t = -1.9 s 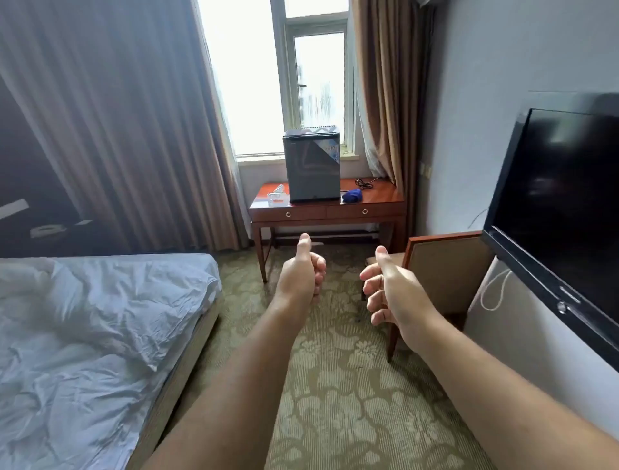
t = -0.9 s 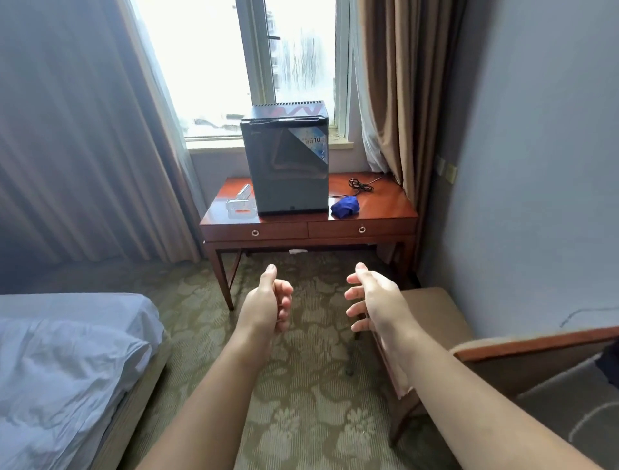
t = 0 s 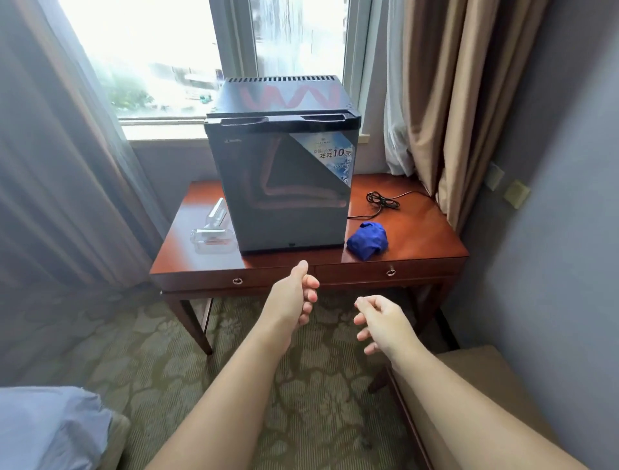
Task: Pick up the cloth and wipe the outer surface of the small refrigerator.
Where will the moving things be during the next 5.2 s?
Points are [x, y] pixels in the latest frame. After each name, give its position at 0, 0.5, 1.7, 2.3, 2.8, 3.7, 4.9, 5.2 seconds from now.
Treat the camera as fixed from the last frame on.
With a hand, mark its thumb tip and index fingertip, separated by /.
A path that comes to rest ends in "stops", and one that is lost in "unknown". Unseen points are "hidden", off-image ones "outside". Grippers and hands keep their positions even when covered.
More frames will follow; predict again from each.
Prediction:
blue cloth: [368, 241] [368, 241] [363, 235] [350, 155] [330, 151] [346, 102] [325, 105] [328, 112]
left hand: [305, 261]/[318, 284] [339, 214]/[346, 225] [364, 210]/[361, 199] [337, 176]/[339, 178] [325, 73]/[336, 70] [304, 84]/[309, 66] [298, 45]/[303, 41] [225, 85]/[221, 86]
right hand: [361, 296]/[356, 302] [374, 227]/[374, 232] [369, 181]/[369, 178] [361, 72]/[362, 71] [354, 108]/[359, 99] [356, 63]/[348, 57] [315, 64]/[325, 43] [316, 93]/[316, 78]

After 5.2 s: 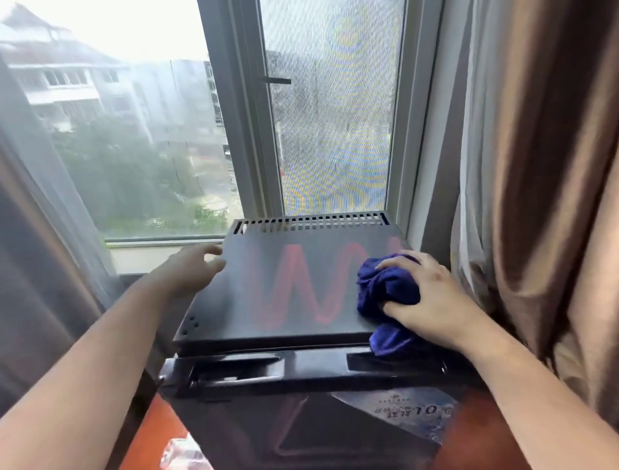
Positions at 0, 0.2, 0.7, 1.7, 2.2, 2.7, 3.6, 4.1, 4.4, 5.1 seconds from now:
blue cloth: [389, 296] [385, 295] [366, 251] [281, 295] [364, 236] [228, 246] [337, 233] [193, 293] [209, 314] [313, 279]
left hand: [220, 263]/[217, 258] [211, 269]/[211, 284] [208, 263]/[217, 277] [207, 264]/[217, 276] [204, 266]/[221, 280] [201, 267]/[217, 288] [197, 267]/[218, 286] [173, 267]/[206, 283] [193, 272]/[211, 273] [193, 284]/[206, 271]
right hand: [380, 310]/[375, 270] [365, 328]/[376, 278] [348, 265]/[364, 239] [262, 319]/[273, 280] [348, 243]/[365, 222] [216, 261]/[226, 235] [320, 248]/[334, 225] [177, 320]/[186, 288] [208, 333]/[213, 304] [298, 297]/[311, 267]

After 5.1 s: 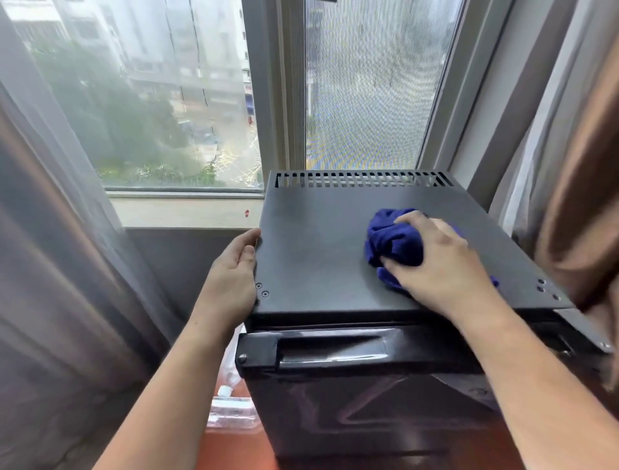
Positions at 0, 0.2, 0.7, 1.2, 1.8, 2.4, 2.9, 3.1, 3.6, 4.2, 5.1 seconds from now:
blue cloth: [397, 244] [291, 263] [427, 242] [482, 217] [449, 176] [416, 165] [290, 166] [264, 173] [332, 228] [254, 248] [291, 258]
left hand: [250, 245]/[262, 229] [256, 247]/[266, 229] [452, 251]/[432, 204] [493, 221]/[474, 195] [456, 177]/[447, 171] [413, 167]/[406, 161] [282, 167]/[282, 155] [262, 173]/[264, 156] [341, 237]/[342, 200] [213, 254]/[238, 239] [244, 279]/[257, 253]
right hand: [380, 264]/[392, 230] [280, 287]/[288, 247] [429, 262]/[419, 225] [473, 233]/[466, 207] [442, 190]/[438, 167] [409, 175]/[407, 156] [277, 179]/[278, 162] [260, 184]/[262, 165] [330, 256]/[322, 222] [250, 272]/[242, 241] [280, 286]/[277, 252]

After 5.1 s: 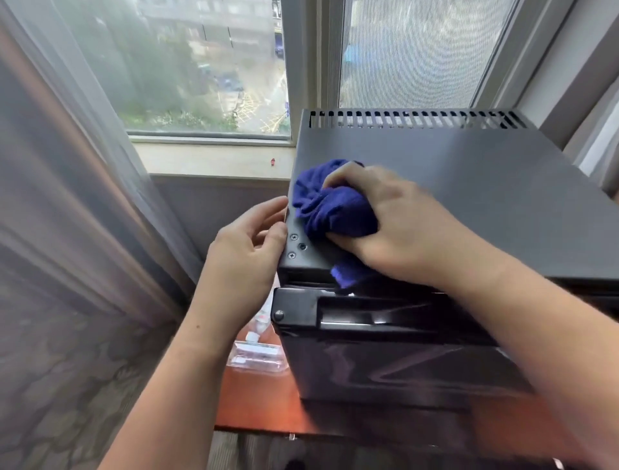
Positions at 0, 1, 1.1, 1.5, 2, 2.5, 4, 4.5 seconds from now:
blue cloth: [335, 207] [610, 212] [585, 207] [339, 192] [378, 153] [577, 170] [610, 187] outside
left hand: [279, 230]/[293, 200] [415, 211]/[427, 197] [412, 212]/[423, 199] [315, 143]/[336, 151] [392, 104]/[399, 126] [610, 121]/[576, 157] outside/[587, 185] [363, 249]/[384, 213]
right hand: [322, 239]/[318, 200] [570, 231]/[598, 192] [550, 226]/[574, 187] [322, 213]/[314, 167] [372, 161]/[375, 121] [547, 171]/[556, 150] [565, 210]/[573, 177] [603, 322]/outside

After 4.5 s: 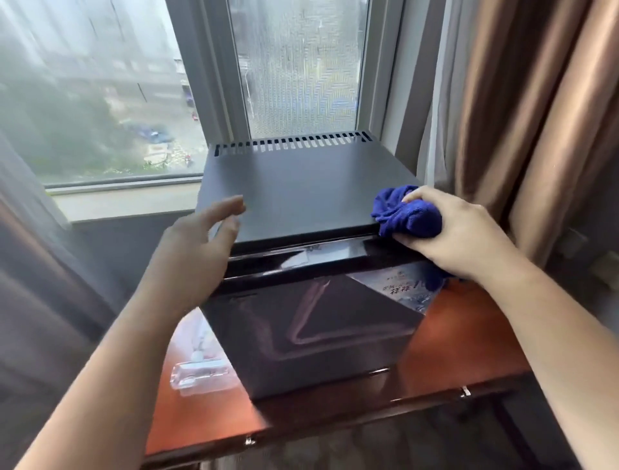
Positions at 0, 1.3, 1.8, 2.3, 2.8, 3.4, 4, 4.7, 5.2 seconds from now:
blue cloth: [408, 215] [413, 233] [222, 287] [341, 294] [428, 308] [275, 316] [274, 348] [318, 319] [257, 349]
left hand: [235, 217]/[248, 194] [193, 297]/[194, 253] [193, 303]/[196, 249] [192, 297]/[195, 255] stops
right hand: [390, 238]/[401, 207] [394, 255]/[407, 226] [214, 318]/[212, 286] [358, 340]/[340, 311] [403, 310]/[426, 297] [247, 327]/[270, 305] [267, 370]/[263, 347] [291, 315]/[312, 299] [235, 355]/[247, 344]

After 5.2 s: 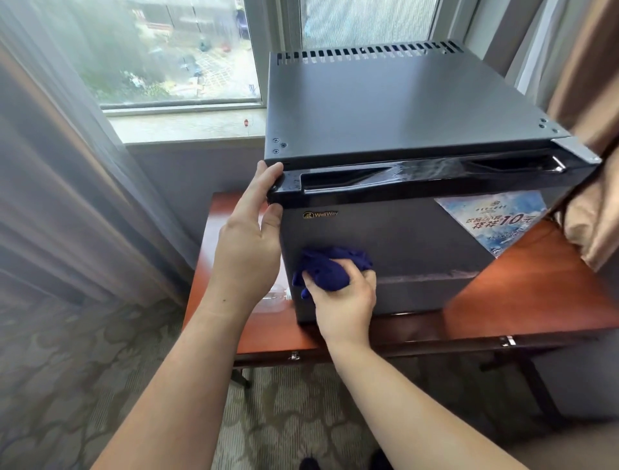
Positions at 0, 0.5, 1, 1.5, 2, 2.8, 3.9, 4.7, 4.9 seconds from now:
blue cloth: [327, 269] [318, 250] [448, 249] [496, 239] [476, 282] [490, 273] [443, 294] [309, 304] [354, 289]
left hand: [273, 207]/[278, 166] [271, 208]/[278, 165] [330, 271]/[324, 232] [471, 285]/[466, 242] [476, 319]/[456, 283] [464, 315]/[468, 289] [429, 303]/[430, 302] [301, 311]/[312, 313] [348, 298]/[353, 295]
right hand: [304, 273]/[319, 263] [302, 260]/[313, 242] [421, 252]/[443, 238] [470, 244]/[491, 229] [452, 288]/[470, 279] [465, 274]/[486, 265] [440, 282]/[433, 281] [309, 290]/[313, 288] [363, 274]/[361, 272]

